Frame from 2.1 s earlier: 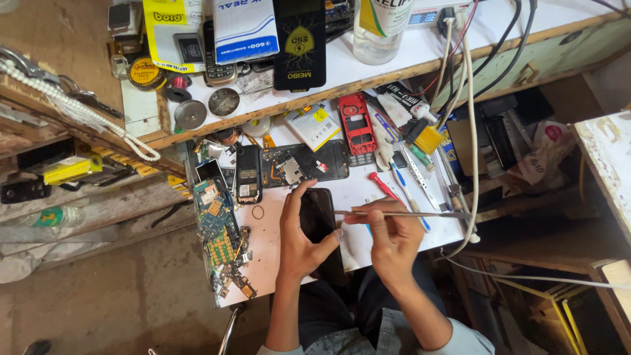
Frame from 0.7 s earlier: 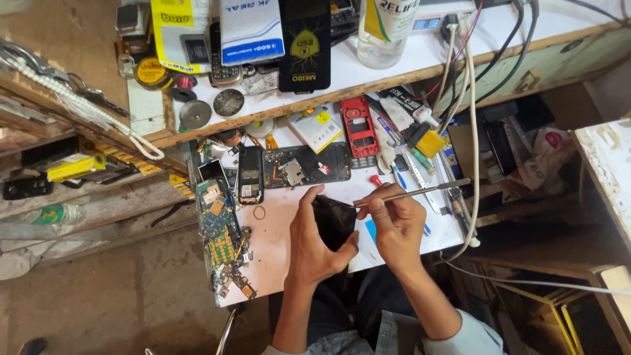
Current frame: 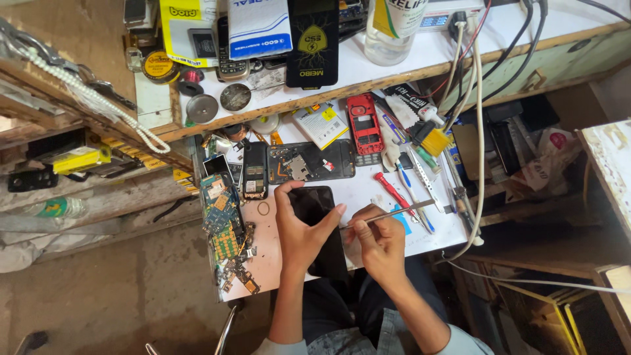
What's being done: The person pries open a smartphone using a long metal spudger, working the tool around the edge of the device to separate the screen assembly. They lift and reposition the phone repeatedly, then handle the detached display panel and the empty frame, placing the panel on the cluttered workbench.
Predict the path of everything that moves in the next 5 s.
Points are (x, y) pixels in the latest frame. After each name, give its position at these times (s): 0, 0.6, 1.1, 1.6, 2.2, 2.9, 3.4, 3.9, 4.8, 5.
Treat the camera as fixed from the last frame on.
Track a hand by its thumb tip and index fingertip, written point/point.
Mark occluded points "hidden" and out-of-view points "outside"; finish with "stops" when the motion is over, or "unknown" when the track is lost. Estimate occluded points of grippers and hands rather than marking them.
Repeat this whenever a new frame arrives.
smartphone display panel with teal back: (321, 230) (321, 226) (325, 226) (328, 226) (327, 227) (328, 224) (334, 224) stops
dark smartphone frame: (323, 231) (324, 226) (328, 226) (331, 226) (330, 227) (331, 224) (335, 224) stops
long metal spudger: (387, 215) (381, 215) (371, 224) (371, 223) (401, 215) (401, 217) (396, 226) (400, 219) (407, 208) (393, 189)
left hand: (339, 208)/(302, 187) (324, 190)/(294, 185) (328, 189)/(296, 185) (329, 188)/(294, 186) (326, 190)/(297, 186) (327, 188)/(295, 184) (332, 185)/(297, 183) (338, 183)/(298, 181) (341, 192)/(308, 182) (342, 193)/(308, 183)
right hand: (355, 220)/(351, 226) (353, 220)/(352, 225) (358, 230)/(350, 229) (359, 229)/(356, 229) (373, 220)/(368, 223) (372, 228)/(369, 231) (372, 232)/(372, 236) (375, 239)/(372, 244) (372, 216)/(369, 224) (369, 203)/(367, 209)

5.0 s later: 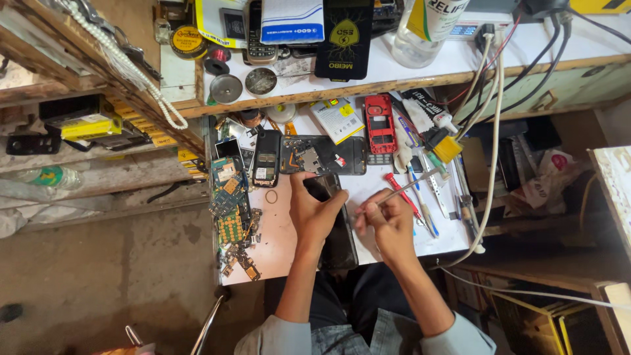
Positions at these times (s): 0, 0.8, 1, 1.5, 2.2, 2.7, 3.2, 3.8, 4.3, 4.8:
smartphone display panel with teal back: (333, 223) (332, 223) (331, 222) (328, 215) (313, 219) (311, 233) stops
dark smartphone frame: (336, 223) (334, 224) (334, 222) (330, 215) (313, 219) (311, 233) stops
long metal spudger: (396, 192) (398, 196) (403, 206) (407, 232) (402, 216) (403, 214) (401, 217) (402, 211) (352, 208) (379, 219)
left hand: (346, 191)/(312, 178) (349, 195)/(315, 178) (343, 189)/(310, 177) (322, 178)/(291, 176) (337, 275)/(357, 222) (352, 265)/(343, 212) (348, 263)/(342, 212) (347, 262)/(340, 212) (347, 261)/(341, 214) (347, 258)/(336, 213)
right hand: (371, 204)/(368, 210) (372, 201)/(368, 207) (373, 216)/(369, 226) (389, 231)/(381, 236) (383, 220)/(377, 225) (380, 217)/(374, 220) (378, 219)/(372, 222) (384, 212)/(379, 215) (347, 219)/(336, 217) (380, 207)/(375, 202)

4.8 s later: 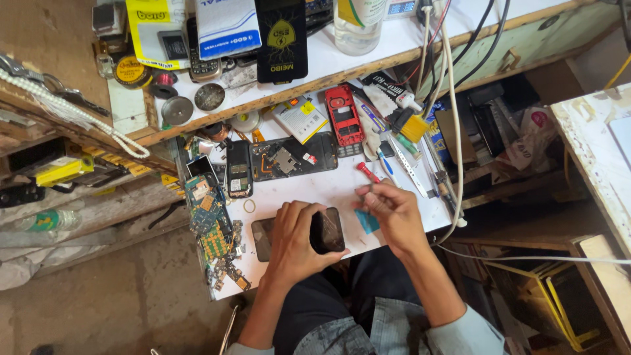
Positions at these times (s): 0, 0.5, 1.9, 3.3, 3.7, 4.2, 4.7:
long metal spudger: (369, 207) (400, 213) (380, 239) (390, 210) (383, 211) (396, 220) (390, 222)
right hand: (366, 196)/(361, 192) (379, 214)/(378, 216) (352, 228)/(352, 230) (362, 213)/(361, 217) (361, 213)/(360, 218) (375, 221)/(373, 225) (366, 228)/(365, 234)

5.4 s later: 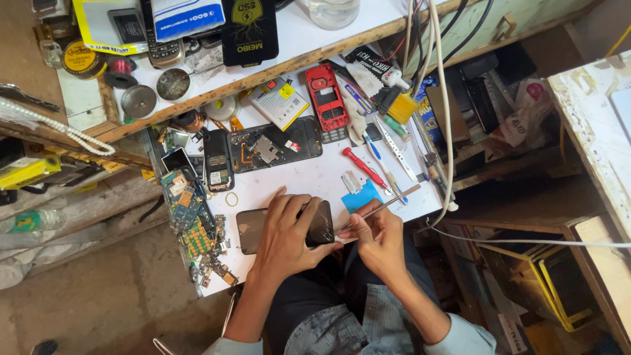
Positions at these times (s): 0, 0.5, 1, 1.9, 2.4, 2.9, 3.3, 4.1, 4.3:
smartphone display panel with teal back: (285, 227) (286, 227) (289, 226) (290, 224) (297, 220) (301, 202) (311, 193) stops
dark smartphone frame: (285, 227) (286, 227) (289, 226) (290, 224) (297, 220) (307, 196) (318, 189) (323, 183) (321, 185)
long metal spudger: (380, 208) (379, 206) (373, 199) (345, 225) (356, 214) (315, 179) stops
left hand: (337, 247)/(318, 199) (337, 248)/(319, 199) (342, 247)/(319, 199) (346, 250)/(321, 200) (349, 251)/(331, 199) (340, 242)/(338, 206) (340, 234)/(345, 215) (317, 177)/(275, 153) (317, 179)/(278, 152)
right hand: (354, 214)/(355, 219) (356, 211)/(355, 215) (354, 203)/(357, 211) (352, 214)/(351, 221) (369, 187)/(374, 180) (347, 191)/(346, 194) (347, 182)/(327, 190) (326, 181)/(308, 188) (325, 186)/(310, 192)

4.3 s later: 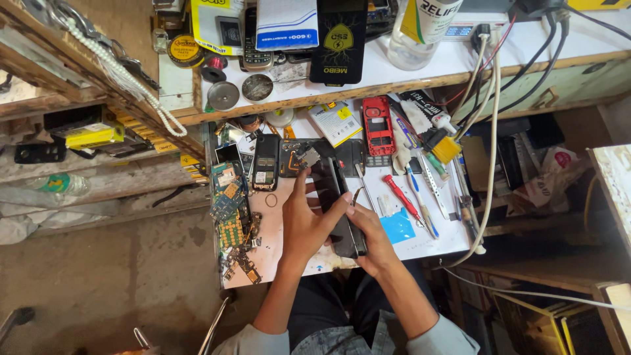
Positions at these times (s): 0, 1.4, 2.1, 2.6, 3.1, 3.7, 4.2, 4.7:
smartphone display panel with teal back: (336, 207) (323, 214) (312, 218) (304, 219) (310, 224) (318, 233) (314, 228) (306, 221)
dark smartphone frame: (348, 205) (340, 216) (341, 209) (349, 206) (351, 211) (343, 229) (356, 213) (380, 201)
left hand: (348, 198)/(314, 166) (319, 205)/(305, 173) (301, 206)/(308, 175) (281, 194)/(293, 182) (305, 197)/(309, 195) (306, 205)/(320, 201) (309, 202)/(315, 196) (294, 195)/(295, 191)
right hand: (351, 207)/(333, 210) (341, 212)/(325, 221) (352, 203)/(335, 209) (370, 199)/(346, 198) (363, 201)/(346, 207) (350, 220)/(332, 221) (359, 213)/(352, 210) (381, 201)/(375, 195)

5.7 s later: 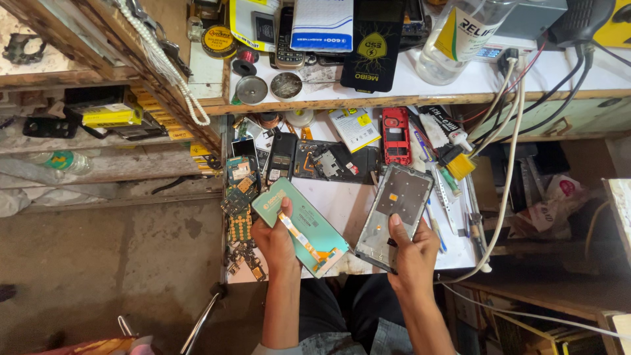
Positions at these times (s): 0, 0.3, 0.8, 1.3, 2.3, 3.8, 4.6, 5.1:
smartphone display panel with teal back: (301, 227) (299, 227) (270, 220) (283, 223) (332, 207) (337, 233) (362, 203) (377, 208)
dark smartphone frame: (393, 217) (394, 219) (360, 238) (340, 219) (335, 230) stops
left hand: (285, 199)/(285, 195) (282, 199)/(281, 193) (249, 196)/(247, 188) (261, 204)/(262, 194) (304, 208)/(311, 197) (283, 197)/(322, 174) (346, 205)/(343, 196) (341, 211)/(336, 206)
right hand: (394, 217)/(392, 207) (394, 220)/(393, 210) (360, 241)/(356, 232) (344, 225)/(341, 196) (363, 247)/(382, 192) (389, 245)/(387, 240) (397, 224)/(396, 210) (408, 230)/(412, 213)

